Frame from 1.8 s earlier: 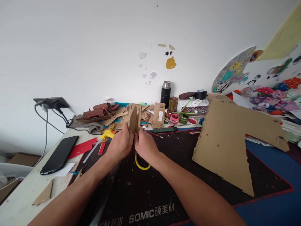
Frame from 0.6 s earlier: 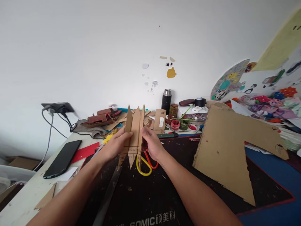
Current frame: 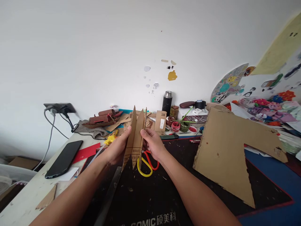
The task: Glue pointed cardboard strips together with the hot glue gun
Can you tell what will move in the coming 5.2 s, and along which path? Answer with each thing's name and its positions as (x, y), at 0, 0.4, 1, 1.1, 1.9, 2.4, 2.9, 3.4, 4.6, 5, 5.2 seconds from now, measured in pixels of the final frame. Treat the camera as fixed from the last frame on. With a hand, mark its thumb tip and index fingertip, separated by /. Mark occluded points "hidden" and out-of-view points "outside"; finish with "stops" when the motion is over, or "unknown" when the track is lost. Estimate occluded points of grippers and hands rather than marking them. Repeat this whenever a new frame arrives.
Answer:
folded pointed cardboard strips: (135, 137) (138, 139) (138, 141) (138, 140) (139, 141) (139, 141) (138, 143) (137, 147) (141, 145) (146, 139) (146, 140)
left hand: (133, 125)/(144, 134) (139, 129)/(142, 140) (140, 131)/(142, 137) (140, 131)/(142, 136) (143, 136)/(146, 132) (146, 139)/(146, 134) (146, 140)/(147, 132) (141, 141)/(147, 135) (147, 139)/(151, 137) (148, 146)/(147, 150) (149, 147)/(147, 151)
right hand: (140, 129)/(142, 137) (137, 133)/(139, 135) (136, 134)/(137, 135) (136, 134)/(137, 135) (141, 130)/(140, 135) (139, 131)/(139, 136) (139, 130)/(140, 138) (139, 131)/(140, 139) (143, 128)/(144, 138) (148, 124)/(149, 131) (148, 124)/(148, 133)

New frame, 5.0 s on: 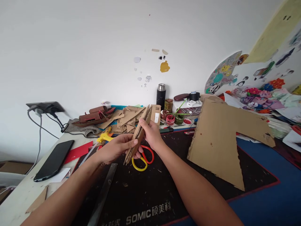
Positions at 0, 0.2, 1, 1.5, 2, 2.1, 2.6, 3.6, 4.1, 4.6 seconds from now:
folded pointed cardboard strips: (138, 134) (138, 135) (142, 133) (142, 134) (142, 137) (141, 138) (140, 142) (139, 142) (140, 145) (139, 147)
left hand: (140, 141)/(140, 145) (141, 141)/(141, 146) (145, 147)/(143, 149) (144, 145)/(145, 147) (145, 147)/(144, 149) (146, 148)/(145, 151) (145, 142)/(146, 149) (144, 143)/(146, 149) (147, 144)/(148, 150) (147, 145)/(147, 154)
right hand: (140, 118)/(142, 125) (140, 119)/(141, 127) (141, 118)/(139, 129) (139, 119)/(139, 130) (140, 119)/(138, 130) (140, 119)/(139, 131) (139, 120)/(135, 130) (143, 117)/(136, 128) (137, 120)/(137, 132) (138, 119)/(138, 134)

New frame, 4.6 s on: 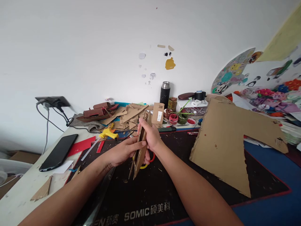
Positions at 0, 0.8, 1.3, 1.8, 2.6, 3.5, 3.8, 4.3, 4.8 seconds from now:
folded pointed cardboard strips: (140, 144) (140, 145) (139, 145) (132, 118) (138, 123) (133, 131) (132, 130) (130, 127) (94, 107)
left hand: (148, 143)/(148, 152) (147, 143)/(147, 152) (144, 137)/(148, 146) (133, 125)/(129, 130) (141, 134)/(134, 115) (142, 134)/(140, 121) (141, 135)/(140, 122) (138, 131)/(136, 121) (107, 110)/(104, 107)
right hand: (140, 116)/(139, 131) (140, 118)/(139, 130) (142, 115)/(139, 126) (141, 116)/(135, 119) (140, 118)/(135, 121) (137, 121)/(135, 126) (136, 122)/(134, 126) (134, 122)/(133, 127) (122, 136)/(123, 140)

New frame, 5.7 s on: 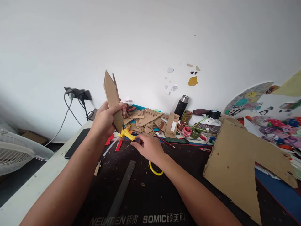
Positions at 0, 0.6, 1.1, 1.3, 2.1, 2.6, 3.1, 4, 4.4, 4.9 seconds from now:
folded pointed cardboard strips: (114, 101) (93, 92) (111, 100) (130, 109) (140, 122) (145, 126) (147, 127) (147, 124) stops
yellow hot glue gun: (127, 134) (124, 131) (145, 120) (154, 123) (171, 130) (175, 130) stops
left hand: (125, 103)/(121, 102) (106, 94)/(102, 92) (123, 102)/(119, 99) (141, 113)/(137, 110) (149, 124)/(144, 122) (155, 130)/(148, 127) (156, 132)/(150, 127) (156, 131)/(148, 124) stops
right hand: (131, 143)/(134, 139) (126, 137)/(129, 134) (146, 125)/(147, 128) (155, 126)/(155, 133) (171, 129)/(159, 132) (170, 129)/(162, 135) (171, 129)/(165, 141) (169, 129)/(168, 147) stops

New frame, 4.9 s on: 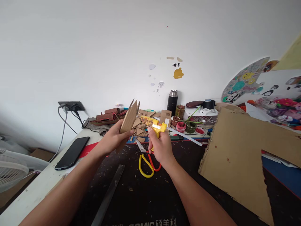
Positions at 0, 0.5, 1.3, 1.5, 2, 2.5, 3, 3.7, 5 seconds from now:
left hand: (136, 130)/(132, 125) (136, 129)/(131, 125) (132, 128)/(127, 124) (132, 128)/(127, 124) (132, 128)/(126, 124) (131, 129)/(125, 125) (130, 128)/(125, 125) (132, 129)/(128, 123) (132, 129)/(128, 123)

